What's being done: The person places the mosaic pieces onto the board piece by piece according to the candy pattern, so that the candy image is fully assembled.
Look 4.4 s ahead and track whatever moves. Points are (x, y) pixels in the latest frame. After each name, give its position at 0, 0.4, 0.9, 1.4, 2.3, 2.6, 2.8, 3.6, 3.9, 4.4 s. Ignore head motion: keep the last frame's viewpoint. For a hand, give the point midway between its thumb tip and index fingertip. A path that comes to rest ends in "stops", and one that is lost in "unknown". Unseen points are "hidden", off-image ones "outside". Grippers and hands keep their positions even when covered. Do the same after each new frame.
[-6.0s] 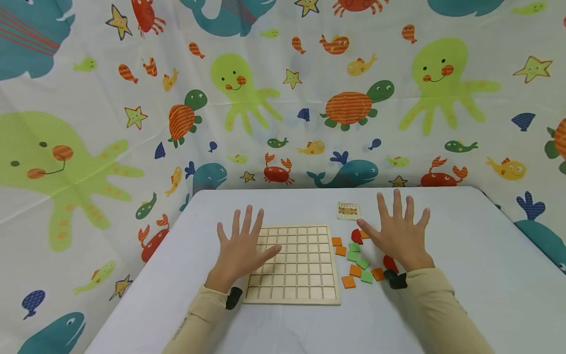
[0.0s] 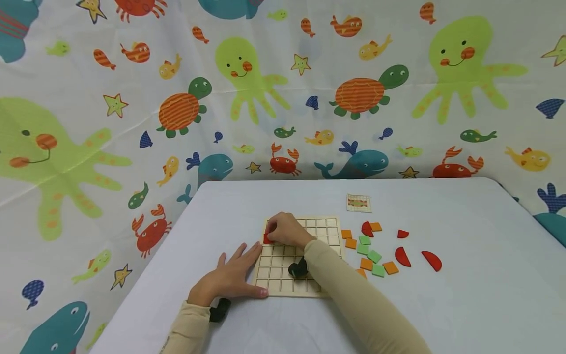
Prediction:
orange square tile: (347, 234) (347, 234) (347, 234) (346, 234) (345, 234) (345, 231) (343, 230) (310, 236) (294, 240) (278, 245)
right hand: (263, 238) (263, 241) (269, 237) (301, 225) (337, 237) (338, 235) (336, 230) (304, 235) (290, 239) (274, 243)

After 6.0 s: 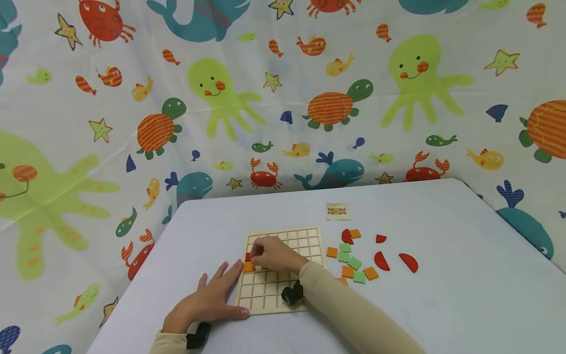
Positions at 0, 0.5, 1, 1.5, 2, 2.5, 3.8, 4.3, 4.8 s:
red quarter-circle tile: (381, 238) (381, 238) (381, 238) (381, 238) (381, 238) (380, 237) (318, 242) (285, 257) (253, 269)
right hand: (247, 262) (280, 243) (322, 226) (358, 215) (378, 230) (376, 241) (315, 243) (281, 256) (250, 267)

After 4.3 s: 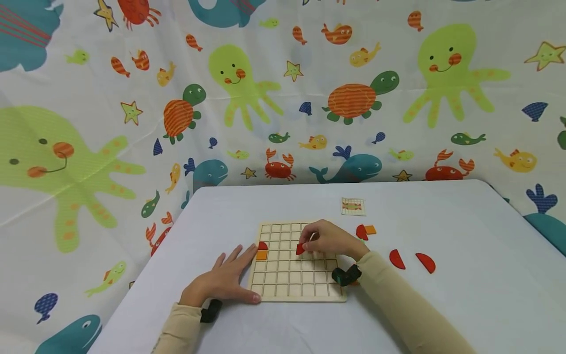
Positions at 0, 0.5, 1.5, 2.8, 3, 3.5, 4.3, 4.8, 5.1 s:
red quarter-circle tile: (300, 250) (268, 260) (258, 265) stops
right hand: (296, 248) (265, 258) (259, 263) (289, 239) (306, 230) (322, 216) (355, 228) stops

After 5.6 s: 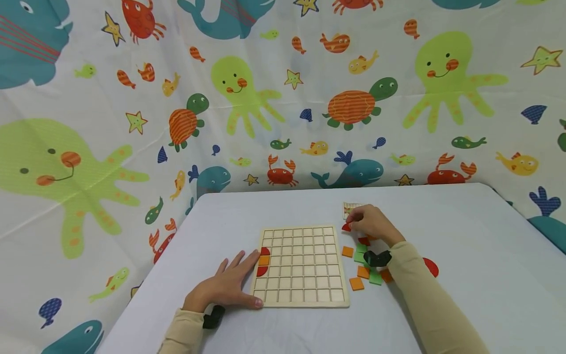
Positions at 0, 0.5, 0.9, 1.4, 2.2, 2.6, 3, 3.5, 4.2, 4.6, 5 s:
red quarter-circle tile: (347, 227) (319, 232) (297, 238) (276, 247) (276, 252) stops
right hand: (344, 227) (316, 230) (295, 236) (273, 244) (272, 249) (271, 249) (273, 248) (294, 235) (333, 240) (349, 246) (356, 251)

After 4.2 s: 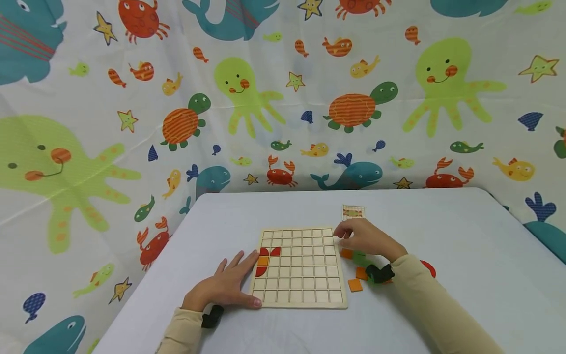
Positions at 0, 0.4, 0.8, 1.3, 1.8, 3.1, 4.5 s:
light green square tile: (360, 250) (360, 250) (358, 249) (357, 247) (346, 242) (302, 249) (276, 263)
right hand: (332, 241) (349, 247) (355, 253) (353, 249) (342, 240) (298, 247) (271, 261)

